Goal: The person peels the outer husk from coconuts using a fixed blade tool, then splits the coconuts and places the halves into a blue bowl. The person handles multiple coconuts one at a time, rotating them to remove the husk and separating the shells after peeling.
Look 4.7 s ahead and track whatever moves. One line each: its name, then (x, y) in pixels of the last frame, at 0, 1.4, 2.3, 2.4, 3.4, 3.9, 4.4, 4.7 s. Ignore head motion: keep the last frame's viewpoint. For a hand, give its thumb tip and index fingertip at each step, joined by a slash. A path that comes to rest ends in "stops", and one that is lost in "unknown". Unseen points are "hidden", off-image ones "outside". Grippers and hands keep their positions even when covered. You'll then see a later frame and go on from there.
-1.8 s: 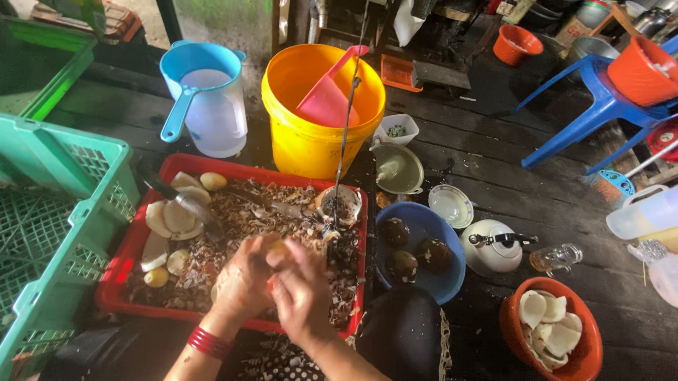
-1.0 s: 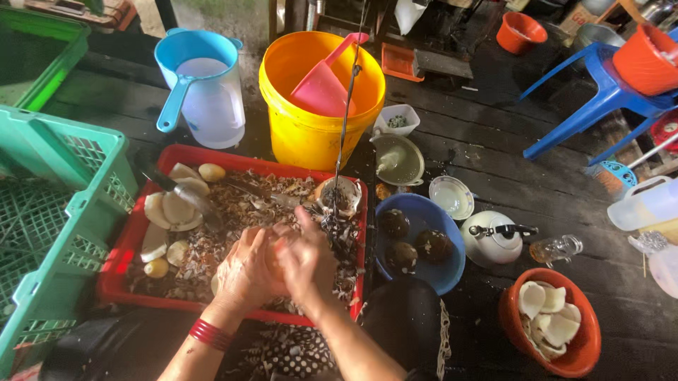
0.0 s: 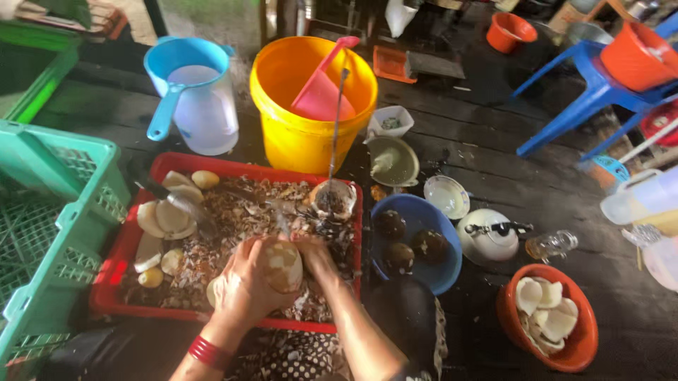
tethered metal peeling blade: (284, 225) (291, 216) (287, 227) (294, 224) hidden hidden (279, 221) (255, 257)
left hand: (296, 290)/(276, 236) (288, 284)/(272, 230) (287, 291)/(282, 228) (288, 291)/(276, 228) (283, 275)/(270, 226) (286, 284)/(270, 233) (287, 293)/(274, 232) (284, 271)/(272, 226)
right hand: (287, 238)/(283, 246) (292, 233)/(291, 223) (298, 230)/(289, 240) (303, 235)/(293, 248) (286, 258)/(285, 251) (280, 250)/(280, 259) (292, 234)/(282, 242) (291, 249)/(287, 245)

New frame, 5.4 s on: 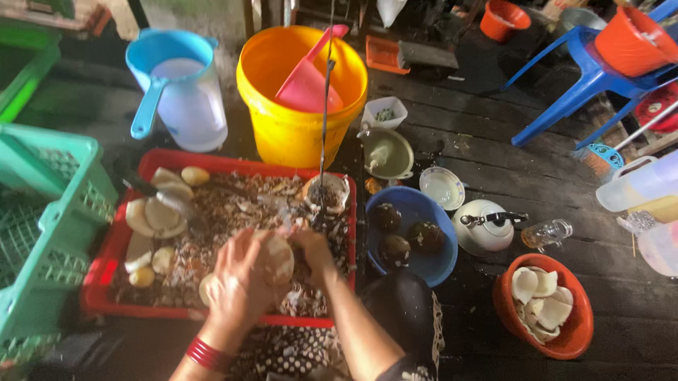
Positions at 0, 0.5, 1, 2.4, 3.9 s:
left hand: (271, 280)/(265, 232) (285, 281)/(264, 232) (272, 296)/(242, 234) (279, 284)/(266, 233) (278, 279)/(273, 231)
right hand: (293, 235)/(288, 241) (277, 241)/(271, 245) (296, 239)/(283, 238) (280, 234)/(271, 232) (279, 244)/(275, 240)

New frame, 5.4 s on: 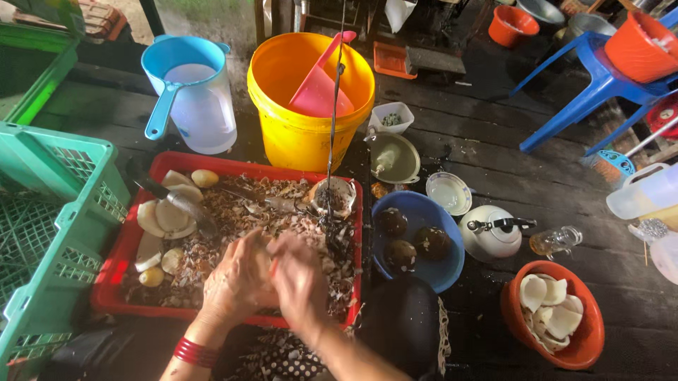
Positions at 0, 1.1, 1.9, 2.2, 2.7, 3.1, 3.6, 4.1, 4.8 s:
tethered metal peeling blade: hidden (276, 231) (245, 262) (294, 224) (276, 235) (259, 246) (285, 234) (296, 221) hidden
left hand: (286, 287)/(259, 225) (279, 308)/(276, 232) (290, 294)/(277, 240) (285, 306)/(274, 239) (284, 297)/(271, 235) (283, 296)/(266, 237) (276, 302)/(262, 241) (280, 302)/(246, 232) (287, 291)/(272, 236)
right hand: (285, 264)/(280, 256) (289, 242)/(278, 242) (276, 275)/(279, 263) (295, 240)/(288, 240) (277, 243)/(279, 221) (283, 245)/(283, 236) (295, 250)/(285, 258) (300, 239)/(287, 237) (290, 242)/(285, 235)

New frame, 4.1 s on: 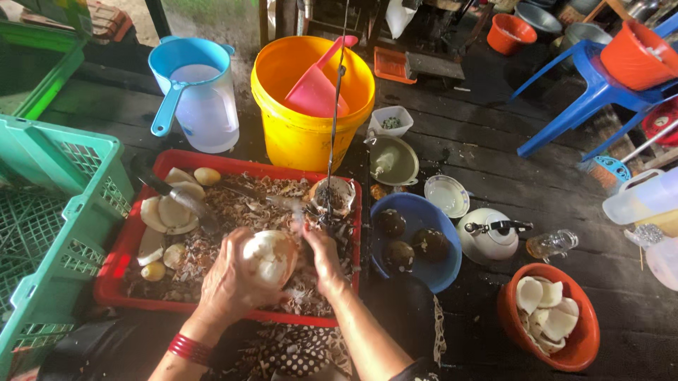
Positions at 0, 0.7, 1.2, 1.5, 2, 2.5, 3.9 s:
left hand: (282, 298)/(249, 229) (289, 287)/(275, 233) (289, 283)/(274, 231) (285, 282)/(270, 238) (281, 298)/(241, 238) (288, 288)/(267, 230) (284, 302)/(248, 238)
right hand: (303, 237)/(290, 234) (293, 239)/(288, 232) (284, 242)/(279, 239) (283, 241)/(283, 244) (307, 238)/(295, 236) (287, 237)/(278, 244) (304, 246)/(292, 244)

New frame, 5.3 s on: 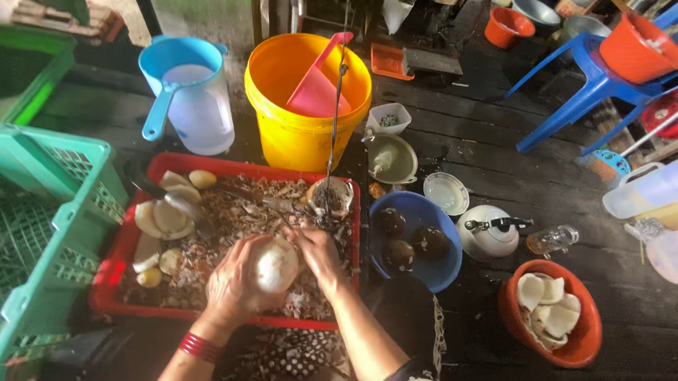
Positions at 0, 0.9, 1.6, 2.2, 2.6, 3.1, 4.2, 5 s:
peeled coconut: (272, 266) (268, 262) (266, 262) (260, 259) (264, 264) (213, 259) (206, 245) (214, 264)
large metal knife: (261, 200) (261, 200) (261, 200) (261, 200) (261, 200) (259, 192) (235, 276) (217, 296)
left hand: (283, 291)/(262, 235) (285, 280)/(270, 230) (284, 284)/(268, 232) (275, 296)/(251, 228) (278, 292)/(253, 235) (190, 263)/(190, 239) (156, 247)/(195, 224) (162, 246)/(205, 231)
right hand: (291, 238)/(279, 236) (282, 238)/(279, 239) (283, 250)/(276, 246) (304, 241)/(291, 242) (299, 247)/(293, 241) (280, 203)/(273, 194) (256, 295)/(257, 271) (253, 302)/(254, 306)

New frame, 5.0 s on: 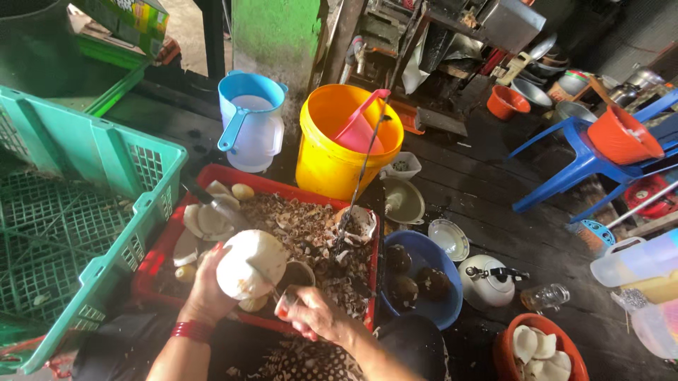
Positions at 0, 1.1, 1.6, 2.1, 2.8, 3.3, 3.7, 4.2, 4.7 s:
peeled coconut: (251, 265) (227, 112) (249, 52) (253, 62) (260, 137) (249, 235) (255, 245) (242, 239) (235, 222)
large metal knife: (271, 286) (367, 241) (348, 250) (346, 243) (345, 231) (280, 239) (267, 246) (264, 234) (299, 272)
left hand: (212, 240)/(246, 233) (195, 97)/(215, 89) (270, 69)/(249, 21) (271, 88)/(262, 40) (227, 125)/(253, 111) (211, 229)/(232, 214) (222, 235)/(247, 219) (213, 233)/(223, 221) (191, 222)/(229, 203)
right hand: (286, 302)/(283, 308) (352, 273)/(345, 262) (342, 274)/(336, 265) (336, 280)/(331, 272) (335, 259)/(328, 260) (296, 277)/(284, 288) (281, 274)/(276, 289) (280, 261)/(285, 264) (297, 297)/(290, 280)

